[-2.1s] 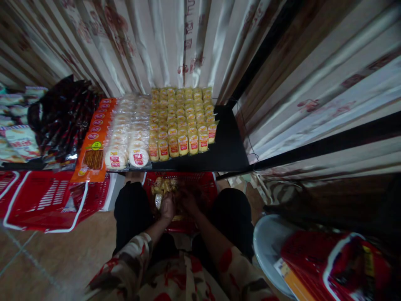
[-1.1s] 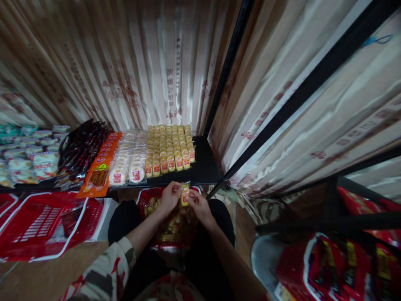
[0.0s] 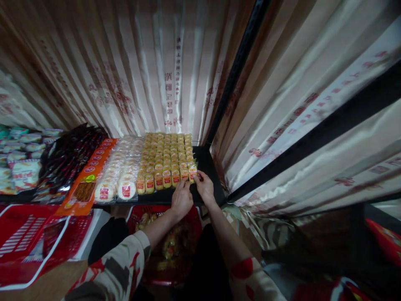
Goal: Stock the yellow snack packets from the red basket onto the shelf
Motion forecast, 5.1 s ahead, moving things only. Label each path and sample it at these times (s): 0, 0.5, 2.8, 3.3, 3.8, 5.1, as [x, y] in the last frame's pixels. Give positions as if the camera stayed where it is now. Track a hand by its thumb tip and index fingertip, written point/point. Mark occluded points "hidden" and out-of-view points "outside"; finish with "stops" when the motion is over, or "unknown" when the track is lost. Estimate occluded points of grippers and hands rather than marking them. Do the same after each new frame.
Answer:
yellow snack packet: hidden hidden hidden hidden [166, 226] [206, 155]
left hand: [187, 193]/[192, 182] [185, 191]/[190, 180] [160, 234]/[164, 229] unknown
right hand: [195, 176]/[195, 172] [193, 176]/[194, 172] [165, 227]/[163, 216] [167, 227]/[162, 224] [174, 232]/[169, 232] [209, 159]/[208, 156]

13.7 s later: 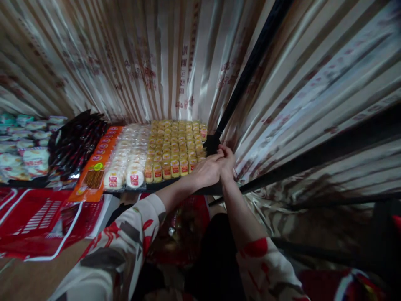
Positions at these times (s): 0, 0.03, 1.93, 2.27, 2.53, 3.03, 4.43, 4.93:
yellow snack packet: hidden hidden [171, 209] [177, 216] [182, 212] [206, 176] [207, 138] [208, 139]
right hand: [221, 152]/[219, 147] [221, 154]/[219, 149] [177, 212]/[178, 206] [181, 217]/[182, 209] [189, 215]/[187, 212] [210, 182]/[209, 174] [206, 142]/[205, 136] [207, 143]/[208, 135]

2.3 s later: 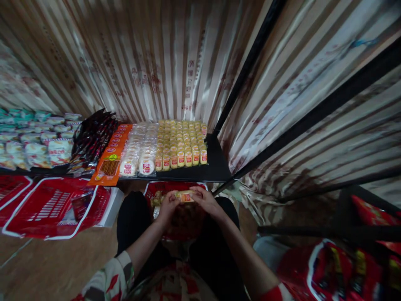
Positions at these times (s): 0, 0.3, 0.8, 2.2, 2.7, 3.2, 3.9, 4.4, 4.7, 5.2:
yellow snack packet: [184, 196] [189, 193] [209, 163] [207, 136] [208, 136] [205, 135] stops
yellow snack packet: hidden hidden hidden hidden hidden hidden hidden hidden [170, 198] [186, 191]
left hand: [182, 199]/[178, 193] [186, 193]/[184, 189] [208, 162]/[213, 157] [210, 137]/[210, 140] [211, 136]/[212, 139] [216, 168]/[223, 161] [161, 203]/[159, 196] [158, 200]/[158, 195] [169, 204]/[170, 203] [186, 193]/[187, 188]
right hand: [190, 194]/[189, 191] [196, 192]/[193, 192] [212, 167]/[211, 161] [206, 139]/[205, 134] [207, 140]/[208, 133] [220, 148]/[219, 146] [166, 207]/[161, 205] [168, 207]/[164, 206] [174, 206]/[168, 199] [190, 194]/[186, 189]

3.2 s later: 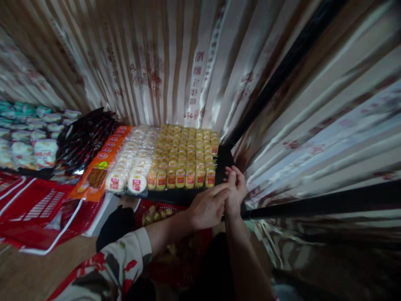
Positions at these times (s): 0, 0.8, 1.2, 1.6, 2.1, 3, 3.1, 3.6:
yellow snack packet: hidden hidden hidden [162, 222] [178, 229] [239, 172] [237, 163] [222, 152]
left hand: [222, 205]/[233, 195] [151, 226]/[151, 215] [148, 220]/[150, 213] [159, 230]/[161, 227] [178, 229]/[181, 220] [227, 175]/[234, 163] [230, 177]/[235, 168] [227, 171]/[226, 163]
right hand: [232, 173]/[231, 168] [155, 234]/[151, 229] [159, 231]/[155, 228] [165, 234]/[159, 222] [184, 230]/[180, 219] [236, 174]/[235, 169] [234, 169]/[232, 164] [221, 161]/[219, 155]

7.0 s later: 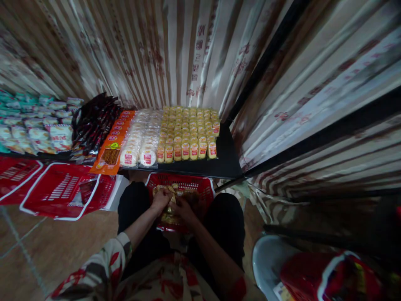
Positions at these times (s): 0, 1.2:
yellow snack packet: [172, 198] [213, 177]
left hand: [169, 195]/[170, 194] [207, 178]/[207, 179]
right hand: [169, 203]/[170, 198] [216, 177]/[214, 172]

